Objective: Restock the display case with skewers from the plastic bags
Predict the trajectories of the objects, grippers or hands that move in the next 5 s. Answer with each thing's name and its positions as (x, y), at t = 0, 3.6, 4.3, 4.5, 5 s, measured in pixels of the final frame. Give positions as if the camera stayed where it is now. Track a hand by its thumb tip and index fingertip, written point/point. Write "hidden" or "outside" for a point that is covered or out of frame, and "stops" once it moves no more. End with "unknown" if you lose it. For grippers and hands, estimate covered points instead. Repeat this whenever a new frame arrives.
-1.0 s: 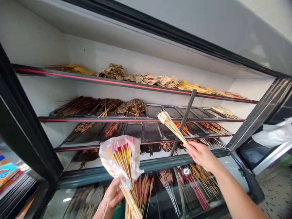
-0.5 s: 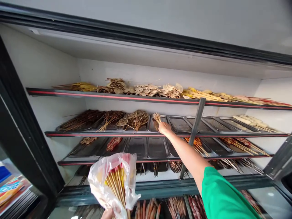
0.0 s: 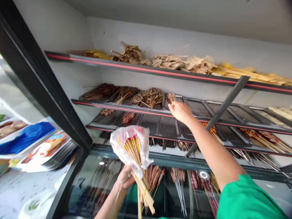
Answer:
translucent plastic bag: (130, 148) hidden (155, 144) (158, 140) (152, 143)
bunch of yellow corn skewers: (135, 158) (139, 150) (163, 156) (170, 154) (166, 158)
bunch of red meat skewers: (131, 140) (180, 101) stops
right hand: (170, 111)/(171, 115) (146, 179)/(147, 172) (168, 193)/(164, 194) (181, 196)/(181, 198) (191, 212)/(191, 217)

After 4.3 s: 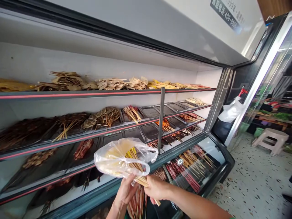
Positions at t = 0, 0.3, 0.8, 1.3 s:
bunch of yellow corn skewers: (135, 163) (139, 157) (136, 162) (143, 160)
left hand: (135, 172)/(137, 167) (130, 167)/(133, 162) (116, 164)/(125, 155) (122, 167)/(135, 159)
right hand: (147, 190)/(144, 195) (155, 183)/(155, 185) (163, 187)/(164, 190) (176, 180)/(175, 183)

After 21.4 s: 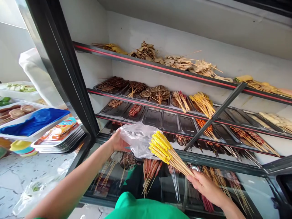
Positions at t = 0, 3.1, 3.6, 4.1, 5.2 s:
bunch of yellow corn skewers: (168, 155) (162, 161) (153, 160) (147, 163) hidden
right hand: (187, 176)/(187, 180) (172, 177)/(173, 184) (163, 175)/(166, 180) (158, 177)/(160, 183) unknown

